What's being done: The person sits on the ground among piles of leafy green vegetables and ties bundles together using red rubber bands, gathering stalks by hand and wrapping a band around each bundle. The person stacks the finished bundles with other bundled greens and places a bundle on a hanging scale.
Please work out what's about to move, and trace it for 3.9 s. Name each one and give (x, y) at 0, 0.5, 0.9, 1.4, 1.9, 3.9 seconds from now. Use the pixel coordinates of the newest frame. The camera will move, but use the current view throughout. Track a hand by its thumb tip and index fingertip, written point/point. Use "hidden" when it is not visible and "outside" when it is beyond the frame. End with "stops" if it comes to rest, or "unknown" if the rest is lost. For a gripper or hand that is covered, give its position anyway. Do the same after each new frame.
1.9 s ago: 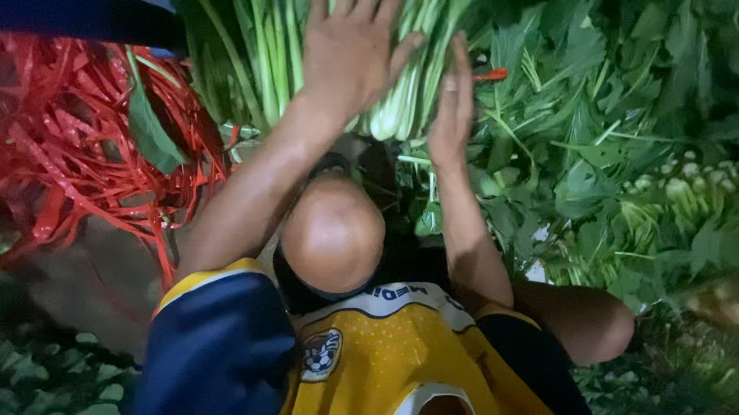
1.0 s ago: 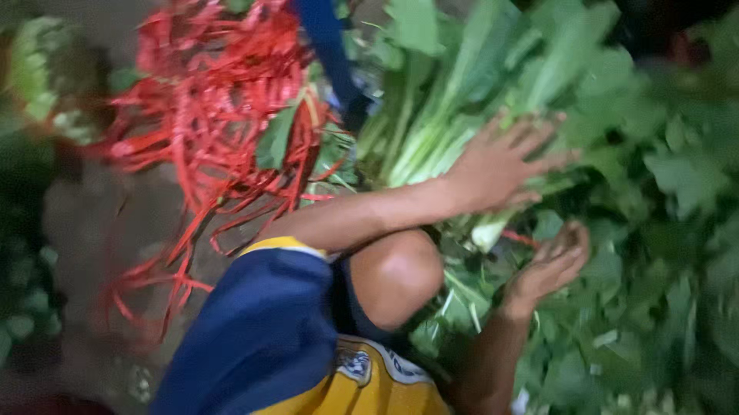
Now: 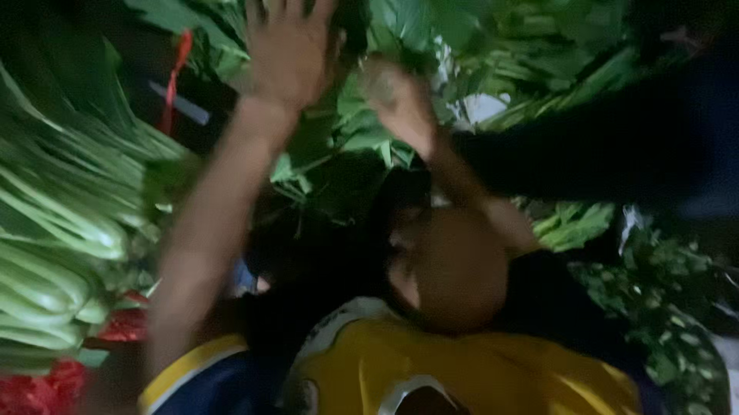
left hand: (335, 37)/outside (332, 80)/(300, 46) (372, 72)/(354, 31) (366, 106)/(354, 55) (366, 110)/(353, 64) (357, 60)/(351, 63)
right hand: (364, 101)/(368, 76) (340, 121)/(349, 90) (349, 120)/(365, 128) (470, 20)/(483, 17) (515, 45)/(508, 41) unknown

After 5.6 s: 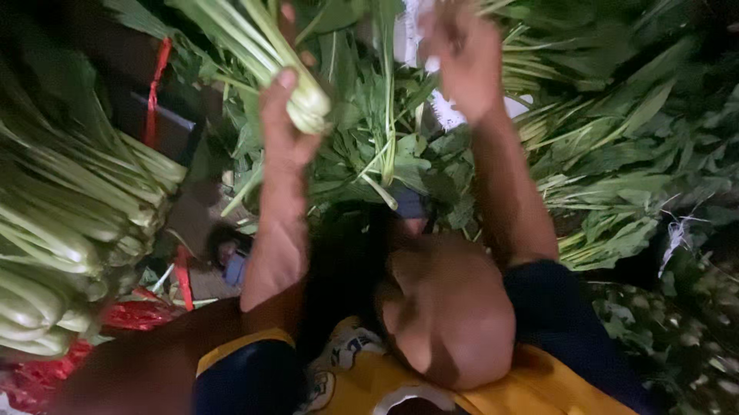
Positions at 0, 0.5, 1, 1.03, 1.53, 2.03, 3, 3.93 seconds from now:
bunch of leafy greens with pale stalks: (268, 55) (290, 55) (284, 59) (287, 58) (338, 70) (338, 73) (354, 72) outside
left hand: (296, 76)/(296, 23) (326, 97)/(333, 75) (327, 83)/(336, 61) (329, 79)/(338, 57) (365, 102)/(376, 67) (357, 108)/(374, 70) (386, 104)/(353, 86) outside
right hand: (420, 53)/(416, 61) outside outside outside (388, 125)/(390, 89) outside (424, 77)/(432, 47) outside

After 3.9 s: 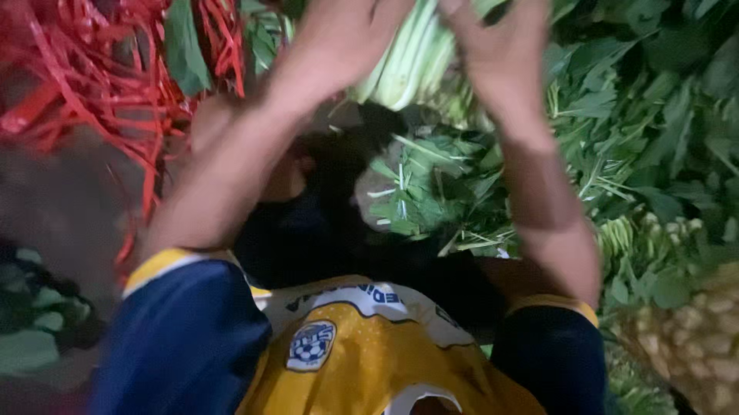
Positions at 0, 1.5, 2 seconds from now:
bunch of leafy greens with pale stalks: (413, 40) (500, 44) (500, 44)
left hand: outside (449, 29)/outside (427, 69)/outside
right hand: (451, 9)/outside (384, 180)/(388, 169) (531, 71)/(546, 47)

